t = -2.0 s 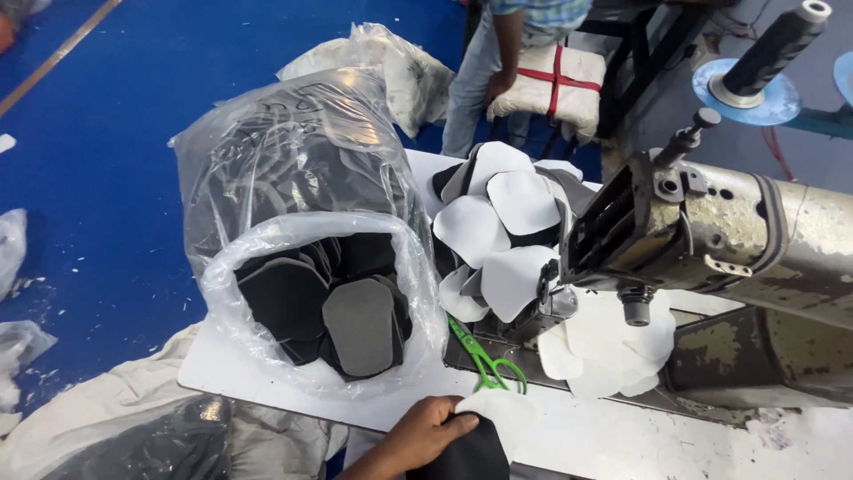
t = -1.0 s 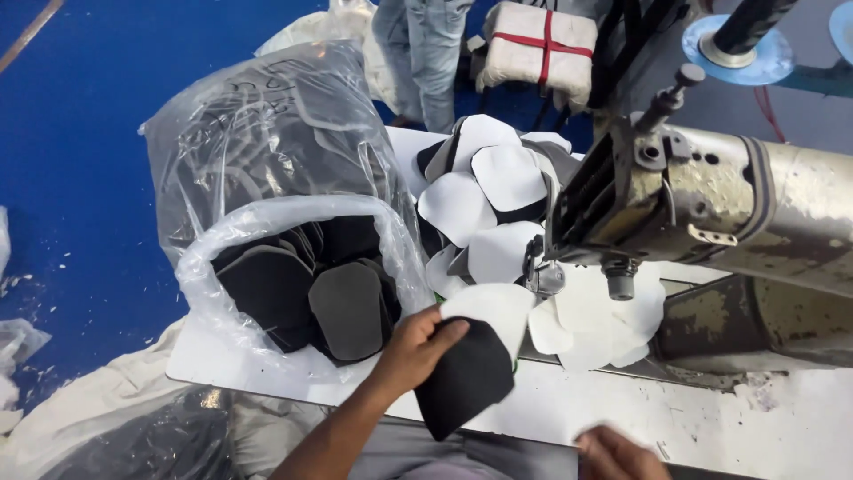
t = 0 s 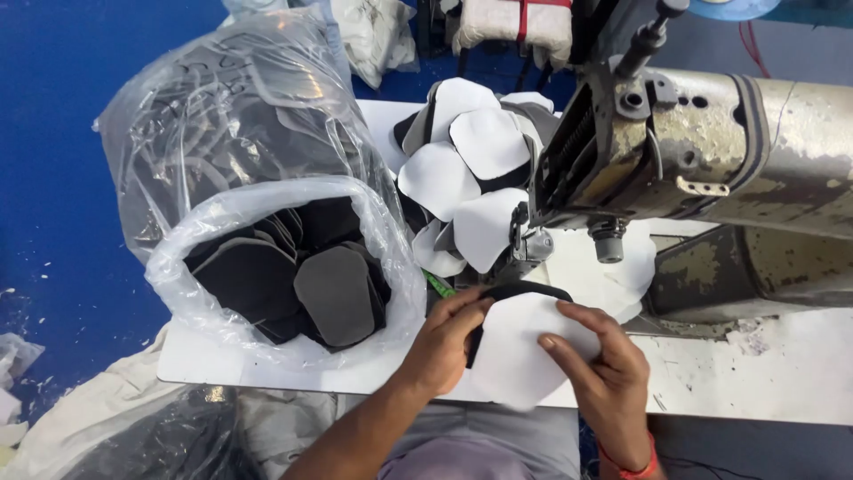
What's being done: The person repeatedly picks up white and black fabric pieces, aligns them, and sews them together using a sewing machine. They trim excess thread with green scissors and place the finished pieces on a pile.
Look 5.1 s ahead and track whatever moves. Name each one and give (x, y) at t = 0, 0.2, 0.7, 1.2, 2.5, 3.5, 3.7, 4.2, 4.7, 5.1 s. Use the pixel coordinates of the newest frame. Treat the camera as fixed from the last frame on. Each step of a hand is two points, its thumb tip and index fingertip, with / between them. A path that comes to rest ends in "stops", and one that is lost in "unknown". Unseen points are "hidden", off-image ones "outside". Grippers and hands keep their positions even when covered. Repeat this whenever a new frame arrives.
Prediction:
white fabric piece: (530, 349) (518, 344) (520, 345) (521, 346) (472, 285) (476, 226) (476, 224) (476, 216) (476, 216) (467, 223)
left hand: (485, 303)/(504, 296) (474, 304)/(496, 301) (507, 321)/(515, 297) (508, 325)/(514, 297) (488, 330)/(491, 300) (469, 257)/(485, 217) (466, 253)/(488, 215) (466, 250)/(490, 209) (465, 237)/(488, 212) (461, 255)/(477, 242)
right hand: (546, 342)/(557, 307) (533, 336)/(548, 305) (533, 329)/(558, 296) (563, 318)/(567, 289) (506, 310)/(527, 259) (625, 284)/(637, 258) (837, 335)/(836, 309) (689, 299)/(672, 299) (478, 258)/(462, 269) (490, 262)/(478, 279)

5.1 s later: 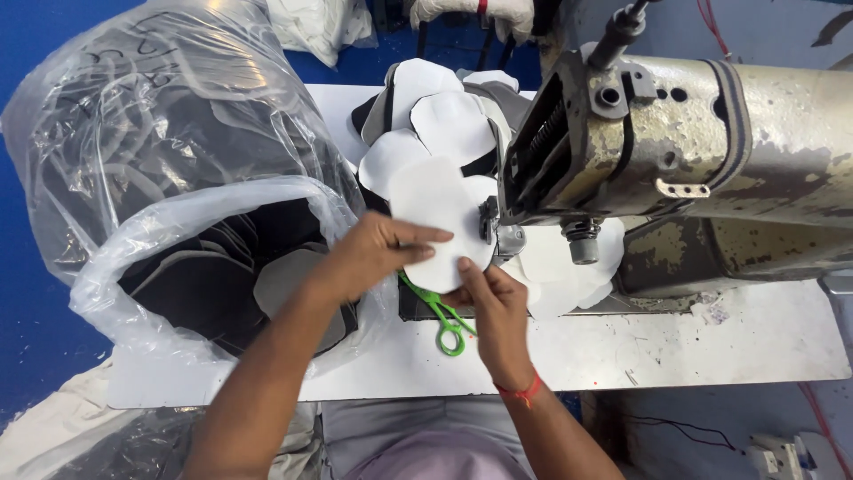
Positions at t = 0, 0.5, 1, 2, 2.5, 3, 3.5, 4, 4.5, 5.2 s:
white fabric piece: (440, 223) (424, 244) (435, 241) (449, 280) (462, 264) (477, 227) (474, 233) (466, 246) stops
white fabric piece: hidden hidden hidden hidden hidden hidden hidden hidden (584, 316) (624, 330)
black and grey fabric piece: (284, 283) (284, 283) (284, 283) (284, 283) (284, 283) (284, 283) (284, 283) (284, 283) (279, 305) (299, 310)
left hand: (435, 258)/(451, 242) (449, 274)/(447, 243) (433, 256)/(431, 224) (475, 327)/(478, 300) (456, 313)/(465, 282) (447, 266)/(430, 220) (436, 251)/(434, 216) (360, 278)/(359, 264) (352, 296)/(305, 266) (320, 273)/(313, 269)
right hand: (466, 264)/(454, 282) (488, 266)/(474, 272) (473, 263)/(465, 279) (703, 298)/(690, 296) (810, 317)/outside (544, 225)/(548, 217) (550, 247)/(560, 233) (565, 246)/(576, 228) (620, 293)/(647, 295) (652, 321)/(670, 307)

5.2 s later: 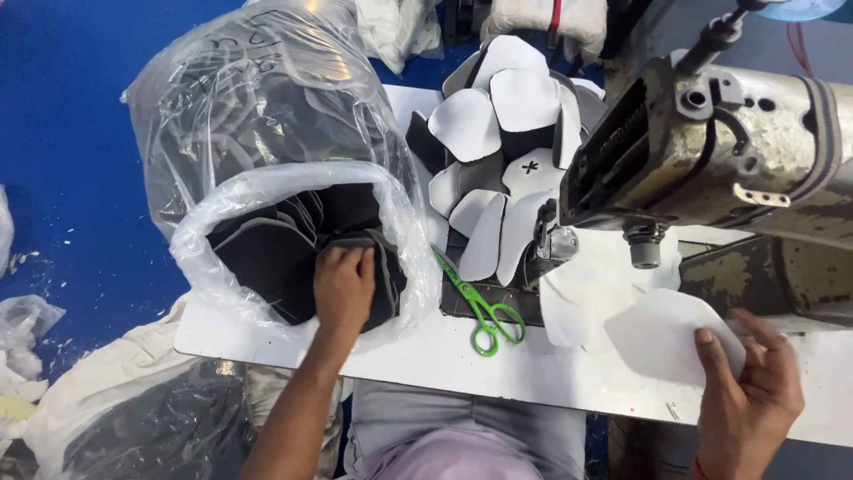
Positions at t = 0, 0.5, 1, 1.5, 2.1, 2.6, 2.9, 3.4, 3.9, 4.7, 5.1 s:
white fabric piece: (673, 336) (565, 398) (539, 361) (542, 357) (545, 356) (499, 282) (498, 262) (502, 221) (505, 208) (508, 206) (497, 218)
black and grey fabric piece: (360, 273) (483, 309) (556, 296) (563, 300) (564, 332) hidden hidden hidden hidden hidden hidden
left hand: (371, 252)/(365, 249) (462, 278)/(475, 266) (528, 327)/(546, 307) (529, 333)/(541, 306) (536, 362)/(538, 280) (487, 302)/(457, 246) (506, 297)/(502, 256) (501, 255)/(508, 216) (496, 240)/(517, 203) (498, 223)/(518, 201) (494, 249)/(510, 225)
right hand: (704, 329)/(725, 317) (591, 369)/(605, 332) (558, 347)/(584, 310) (585, 342)/(597, 309) (544, 352)/(543, 329) (537, 303)/(561, 254) (542, 282)/(553, 251) (558, 255)/(553, 250) unknown

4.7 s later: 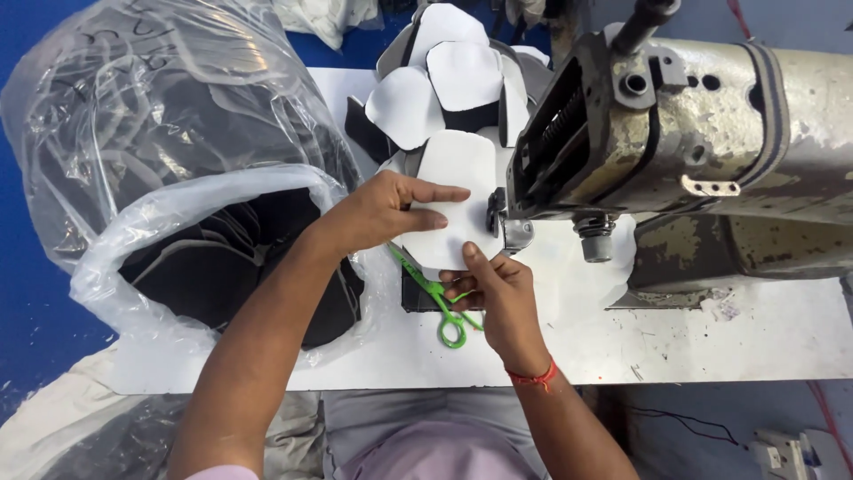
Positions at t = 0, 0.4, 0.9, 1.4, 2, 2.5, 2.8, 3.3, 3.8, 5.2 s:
white fabric piece: (456, 200) (443, 216) (429, 238) (432, 219) (447, 256) (460, 247) (458, 194) (480, 199) stops
black fabric piece: (283, 271) (283, 271) (283, 271) (283, 271) (283, 271) (283, 271) (283, 271) (283, 271) (283, 271) (527, 297)
left hand: (446, 222)/(466, 194) (443, 251)/(458, 222) (459, 264)/(452, 225) (412, 226)/(411, 202) (453, 307)/(453, 279) (480, 301)/(480, 269) (435, 245)/(446, 210) (409, 302)/(418, 284) (313, 297)/(265, 263) (471, 320)/(505, 301)
right hand: (473, 247)/(459, 272) (485, 252)/(472, 270) (507, 253)/(490, 267) (473, 250)/(462, 265) (506, 253)/(495, 253) (806, 311)/(841, 287) (802, 288)/(835, 263) (539, 255)/(577, 241) (573, 255)/(605, 244) (522, 347)/(537, 320)

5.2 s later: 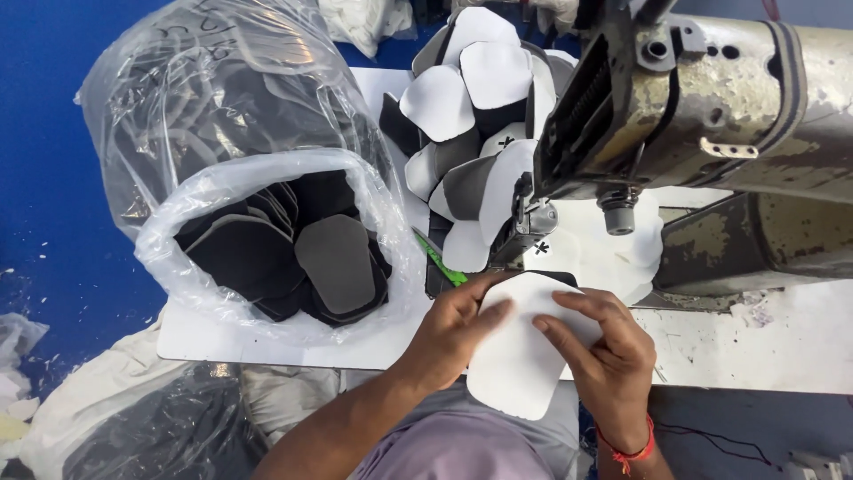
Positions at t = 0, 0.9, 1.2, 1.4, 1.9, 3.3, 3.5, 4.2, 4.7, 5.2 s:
white fabric piece: (525, 344) (516, 336) (487, 287) (492, 279) (478, 281) (474, 211) (479, 199) (479, 200) (471, 216) (462, 231)
black fabric piece: (546, 276) (469, 248) (445, 240) (445, 247) (436, 248) hidden hidden hidden hidden hidden
left hand: (494, 295)/(526, 282) (475, 345)/(491, 263) (446, 297)/(403, 243) (469, 316)/(468, 281) (458, 312)/(469, 293) (466, 232)/(483, 193) (469, 226)/(488, 188) (470, 221)/(487, 198) (473, 248)/(478, 221) (489, 261)/(486, 229)
right hand: (542, 325)/(557, 299) (552, 315)/(556, 294) (515, 299)/(540, 247) (510, 289)/(538, 240) (498, 291)/(528, 242) (769, 283)/(780, 262) (813, 288)/(831, 263) (480, 239)/(460, 259) (505, 248)/(499, 272) (524, 247)/(510, 256)

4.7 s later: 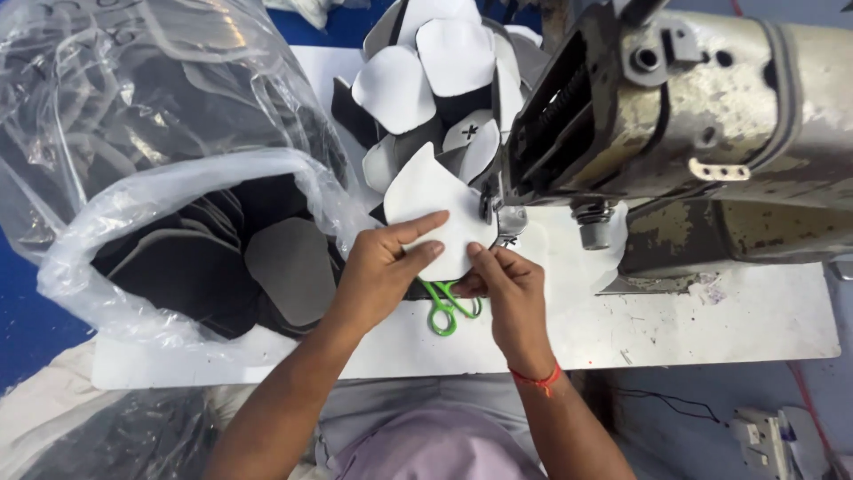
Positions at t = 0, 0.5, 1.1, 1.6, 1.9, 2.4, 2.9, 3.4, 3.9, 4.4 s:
white fabric piece: (439, 216) (429, 233) (427, 207) (429, 208) (430, 202) (427, 216) (426, 228) (426, 219) (440, 258) (444, 248)
left hand: (441, 253)/(446, 221) (458, 266)/(455, 230) (456, 240)/(447, 201) (454, 237)/(448, 199) (417, 219)/(409, 182) (399, 223)/(395, 197) (404, 251)/(413, 229) (412, 242)/(418, 221) (434, 306)/(442, 280) (449, 297)/(454, 271)
right hand: (475, 251)/(470, 276) (495, 250)/(481, 258) (473, 244)/(460, 260) (471, 238)/(456, 255) (468, 239)/(454, 248) (469, 244)/(454, 254) (465, 246)/(455, 265) (471, 237)/(455, 245) (485, 257)/(474, 263) (807, 306)/(817, 302)

